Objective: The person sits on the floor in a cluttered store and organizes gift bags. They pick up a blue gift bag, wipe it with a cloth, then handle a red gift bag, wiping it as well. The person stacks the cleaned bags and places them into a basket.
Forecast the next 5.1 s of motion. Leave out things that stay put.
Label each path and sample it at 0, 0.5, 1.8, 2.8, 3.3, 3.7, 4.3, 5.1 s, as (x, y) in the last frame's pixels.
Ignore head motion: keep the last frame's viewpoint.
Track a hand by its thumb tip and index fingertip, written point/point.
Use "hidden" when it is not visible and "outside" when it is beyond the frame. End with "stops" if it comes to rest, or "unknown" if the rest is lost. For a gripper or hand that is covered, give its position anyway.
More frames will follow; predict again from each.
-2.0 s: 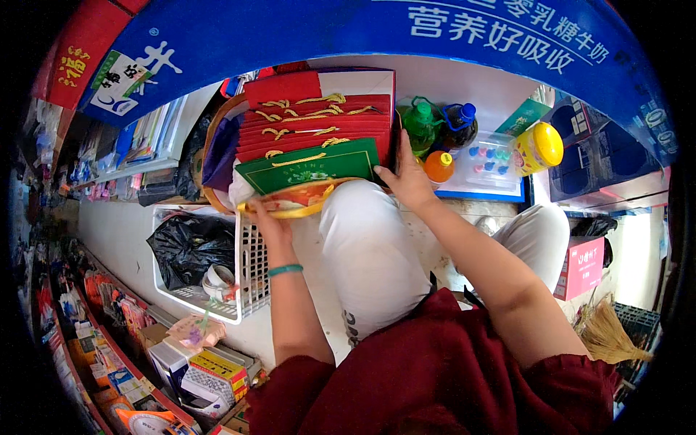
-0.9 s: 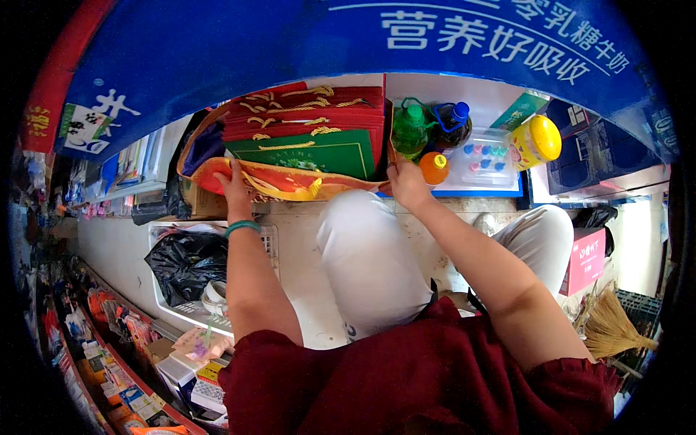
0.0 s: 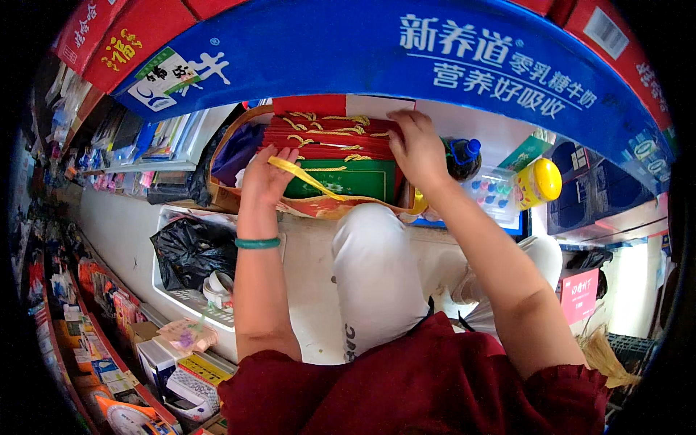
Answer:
left hand: (271, 147)/(277, 147) (297, 123)/(301, 135) (332, 119)/(339, 132) (298, 133)/(309, 144) (314, 88)/(326, 94) (315, 106)/(308, 114) (304, 110)/(305, 108) (312, 120)/(319, 122)
right hand: (392, 137)/(394, 115) (356, 111)/(361, 103) (323, 102)/(333, 95) (346, 101)/(349, 89) (328, 115)/(327, 93) (327, 100)/(329, 85) (314, 109)/(317, 96) (336, 124)/(336, 120)

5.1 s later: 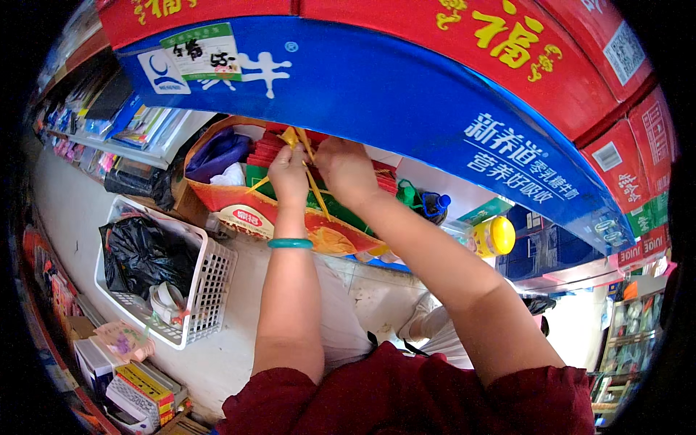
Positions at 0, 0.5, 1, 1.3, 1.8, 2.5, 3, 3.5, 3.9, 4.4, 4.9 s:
left hand: (299, 148)/(305, 151) (292, 147)/(287, 141) (271, 146)/(272, 136) (271, 147)/(275, 137) (290, 150)/(297, 143) (273, 165)/(271, 172) (307, 212)/(292, 203) (296, 199)/(297, 198) (291, 202)/(297, 206) (290, 223)/(291, 229) (295, 211)/(296, 213)
right hand: (324, 159)/(325, 154) (316, 169)/(315, 165) (297, 166)/(297, 159) (293, 150)/(294, 137) (308, 157)/(309, 149) (308, 169)/(308, 179) (303, 204)/(309, 204) (317, 228)/(318, 226) (318, 210)/(306, 194) (317, 196)/(295, 177) (310, 217)/(307, 206)

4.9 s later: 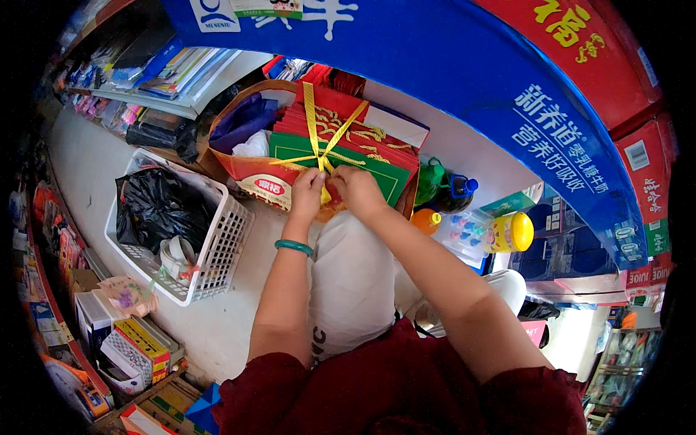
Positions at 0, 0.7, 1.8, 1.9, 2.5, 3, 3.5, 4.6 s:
left hand: (323, 175)/(323, 178) (319, 171)/(317, 168) stops
right hand: (339, 182)/(336, 171) (344, 189)/(341, 187) (337, 171)/(336, 166) (336, 173)/(334, 169) (339, 173)/(339, 173) (333, 164)/(332, 159) (335, 170)/(340, 164) (326, 172)/(332, 169)

